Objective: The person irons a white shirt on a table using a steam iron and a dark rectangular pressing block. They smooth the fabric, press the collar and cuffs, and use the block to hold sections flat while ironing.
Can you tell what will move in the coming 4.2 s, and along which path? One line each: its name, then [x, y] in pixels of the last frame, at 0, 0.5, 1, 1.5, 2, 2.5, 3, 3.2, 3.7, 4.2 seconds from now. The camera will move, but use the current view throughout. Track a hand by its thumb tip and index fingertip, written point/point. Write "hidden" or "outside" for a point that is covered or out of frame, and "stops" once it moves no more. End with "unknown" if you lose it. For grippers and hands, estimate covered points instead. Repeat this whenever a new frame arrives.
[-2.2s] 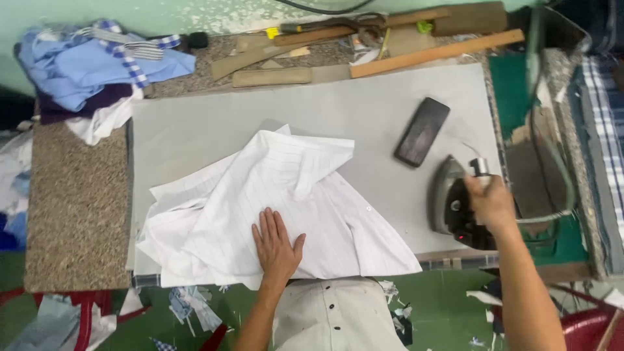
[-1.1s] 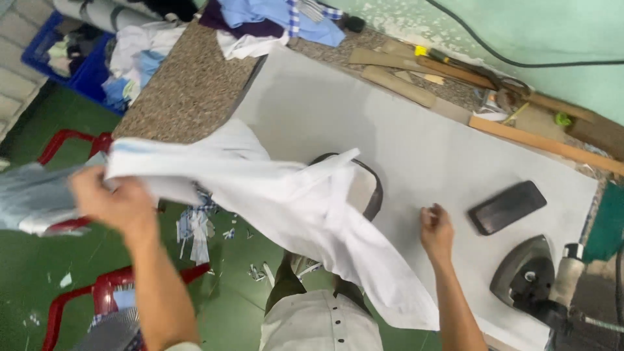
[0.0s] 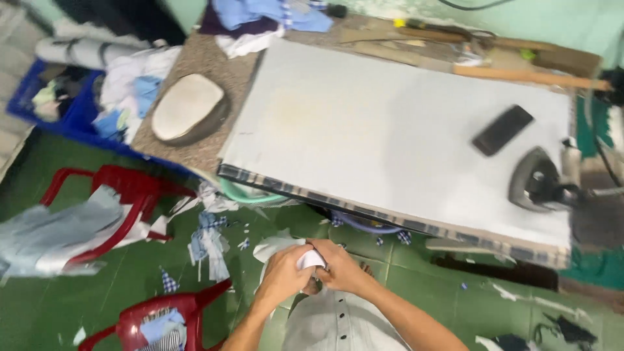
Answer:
white pinstriped shirt: [297, 253] [396, 265] [486, 347] [429, 261] [334, 231] [177, 217] [224, 111] [272, 119] [292, 121] [292, 123]
left hand: [307, 267]/[315, 253] [429, 189]/[425, 170] [472, 345]/[465, 336] [455, 235]/[457, 249] [281, 206]/[300, 202] [105, 185]/[103, 180] [331, 38]/[320, 27] [385, 91]/[376, 85] [394, 171]/[399, 144] [391, 179]/[397, 149]
right hand: [323, 267]/[308, 242] [406, 320]/[421, 306] [475, 340]/[478, 346] [462, 279]/[475, 265] [388, 262]/[371, 239] [253, 238]/[243, 228] [337, 151]/[329, 141] [373, 181]/[369, 176] [389, 189]/[387, 187] [440, 197]/[447, 189]

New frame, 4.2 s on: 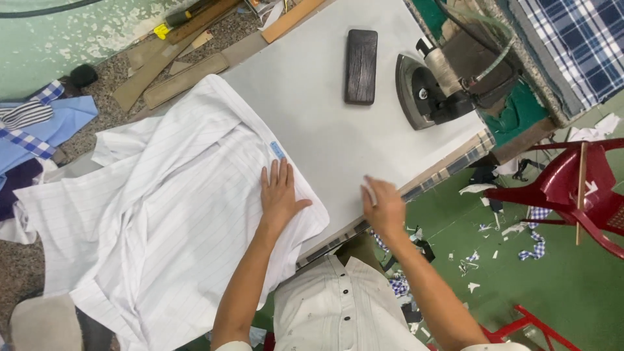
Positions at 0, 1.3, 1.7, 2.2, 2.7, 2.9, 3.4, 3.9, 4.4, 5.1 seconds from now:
white pinstriped shirt: [180, 214] [180, 214] [180, 214] [180, 214] [202, 210] [205, 208] [196, 238] [169, 213] [180, 200] [173, 209]
steam iron: [429, 90] [344, 231] [322, 200] [326, 193] [333, 195] [334, 196] [327, 202] [323, 205] [321, 192] [302, 181]
left hand: [312, 201]/[290, 166] [309, 200]/[289, 162] [290, 202]/[283, 163] [324, 277]/[326, 273] [273, 287]/[276, 265] [258, 300]/[258, 280] outside [269, 149]/[269, 129] [271, 146]/[256, 129] [264, 232]/[241, 223]
right hand: [364, 188]/[363, 176] [335, 232]/[342, 208] [310, 192]/[328, 186] [310, 181]/[325, 175] [315, 181]/[331, 173] [316, 180]/[333, 171] [304, 187]/[323, 183] [309, 198]/[322, 187] [309, 203]/[330, 203] [294, 174]/[316, 174]

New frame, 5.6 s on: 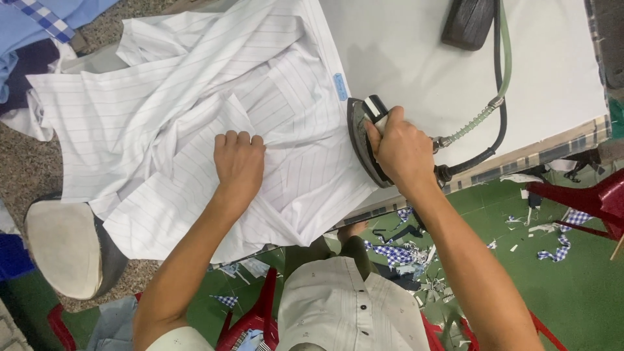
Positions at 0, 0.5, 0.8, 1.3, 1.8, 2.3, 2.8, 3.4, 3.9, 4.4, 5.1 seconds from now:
steam iron: [373, 139] [381, 150] [387, 160] [370, 109] [376, 106] [365, 103] [356, 96] [388, 162] [384, 157] [382, 138] [379, 139]
dark rectangular pressing block: [470, 20] [470, 20] [470, 20] [470, 20] [475, 1] outside [228, 17] [312, 285] [319, 262] [301, 261] [296, 265]
left hand: [259, 148]/[252, 156] [329, 66]/[327, 42] [330, 71]/[318, 51] [332, 69]/[320, 47] [440, 26]/[490, 18] [388, 32]/outside [234, 62]/[250, 26] [310, 299]/[343, 267] [323, 274]/[348, 250] [313, 274]/[329, 247] [299, 273]/[322, 249]
right hand: [367, 125]/[391, 129] [372, 141]/[392, 132] [375, 160]/[399, 158] [353, 101]/[383, 105] [347, 91]/[374, 96] [344, 90]/[373, 86] [349, 76]/[373, 80] [380, 151]/[400, 151] [378, 144]/[397, 144] [372, 119]/[395, 120] [373, 122]/[393, 123]

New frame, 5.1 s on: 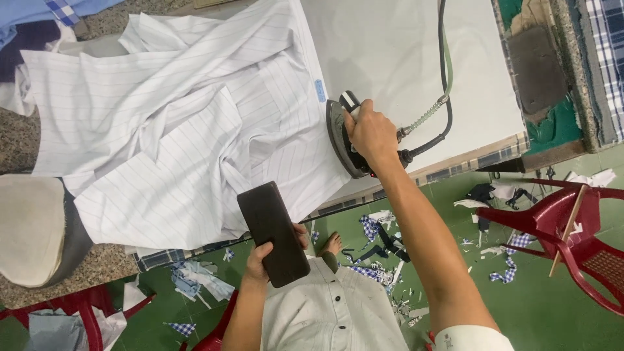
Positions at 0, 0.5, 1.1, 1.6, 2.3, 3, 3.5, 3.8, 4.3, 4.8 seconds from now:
steam iron: [350, 135] [348, 137] [416, 106] [546, 83] [540, 72] stops
dark rectangular pressing block: [273, 234] [263, 217] [339, 149] [395, 119] [422, 100] [369, 132] [364, 121] [356, 98] [372, 139] [361, 103]
left hand: [275, 246]/[297, 225] [260, 231]/[283, 211] [350, 156]/[320, 134] [408, 127]/[380, 109] [425, 158]/[412, 140] [374, 204]/[368, 197] [355, 189]/[348, 178] [349, 177]/[348, 181] [345, 172]/[345, 174] [345, 173]/[346, 176]
right hand: [345, 115]/[362, 118] [344, 116]/[361, 121] [414, 87]/[429, 89] [558, 50]/[573, 58] [433, 98]/[448, 71] [345, 154]/[335, 136] [333, 123]/[334, 121] [326, 98]/[328, 97] [343, 142]/[343, 140] [332, 100]/[334, 100]

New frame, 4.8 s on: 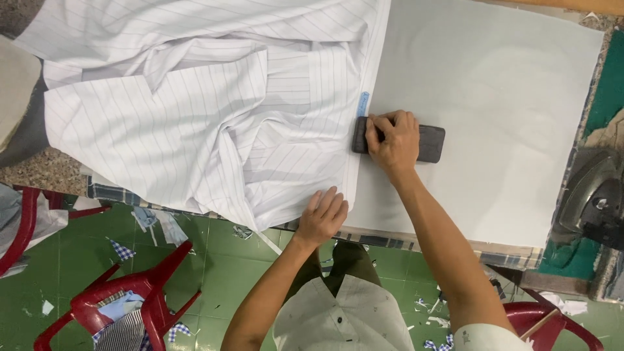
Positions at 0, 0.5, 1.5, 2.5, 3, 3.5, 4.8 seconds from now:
white pinstriped shirt: [215, 102] [215, 102] [215, 102] [215, 102] [208, 53] [214, 66] [214, 106]
dark rectangular pressing block: [399, 139] [394, 147] [390, 177] [388, 189] [456, 56] stops
left hand: [345, 201]/[345, 205] [346, 203]/[345, 205] [348, 203]/[344, 205] [342, 205]/[339, 209] [317, 41]/[314, 47] [347, 121]/[321, 121] [349, 148]/[319, 165]
right hand: [370, 121]/[372, 121] [366, 131]/[368, 132] [360, 166]/[361, 164] [360, 175]/[359, 172] [419, 46]/[419, 35] [345, 157]/[347, 153] [344, 211]/[349, 207]

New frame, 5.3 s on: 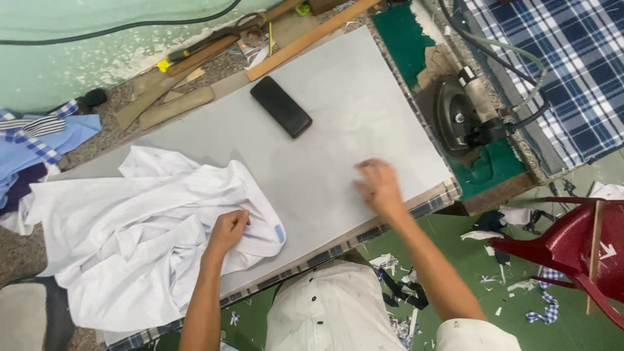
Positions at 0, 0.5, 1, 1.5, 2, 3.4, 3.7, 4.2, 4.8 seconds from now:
white pinstriped shirt: [151, 234] [155, 230] [152, 231] [143, 226] [149, 197] [142, 222] [143, 211] [135, 199] [145, 207]
steam iron: [465, 114] [461, 120] [450, 136] [292, 219] [289, 205] [282, 210] [288, 204] [272, 171] [270, 179]
dark rectangular pressing block: [281, 106] [281, 106] [281, 106] [281, 106] [278, 107] [331, 107] stops
left hand: [247, 212]/[247, 227] [256, 196]/[250, 196] [261, 199]/[253, 186] [279, 182]/[278, 171] [282, 116]/[256, 87] [268, 170]/[268, 154] [270, 172]/[265, 153] [250, 163]/[245, 146] [250, 164]/[246, 142]
right hand: [356, 181]/[357, 167] [472, 111]/[488, 95] [452, 123]/[464, 98] [280, 214]/[287, 193] [270, 203]/[288, 193] [266, 205]/[281, 190] [269, 202]/[288, 199] [266, 160]/[284, 165] [261, 165]/[280, 171]

